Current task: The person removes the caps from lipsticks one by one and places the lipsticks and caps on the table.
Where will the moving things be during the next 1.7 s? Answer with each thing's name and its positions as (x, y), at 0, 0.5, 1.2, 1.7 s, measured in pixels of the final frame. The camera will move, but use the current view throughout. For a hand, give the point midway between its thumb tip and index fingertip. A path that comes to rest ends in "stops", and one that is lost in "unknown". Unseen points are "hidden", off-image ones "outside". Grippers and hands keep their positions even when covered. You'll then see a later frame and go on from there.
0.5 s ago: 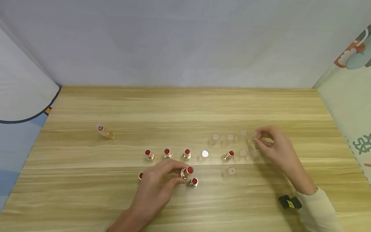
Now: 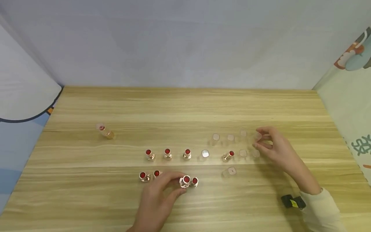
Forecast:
red lipstick in gold tube: (185, 181) (183, 185) (183, 189) (184, 189)
right hand: (249, 136) (252, 134) (251, 125) (224, 108)

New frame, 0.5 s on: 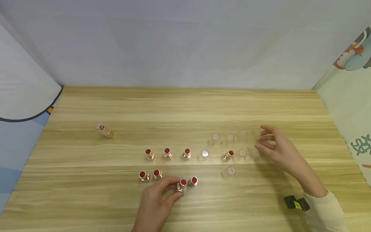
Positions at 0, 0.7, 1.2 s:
right hand: (252, 134) (251, 125) (224, 108)

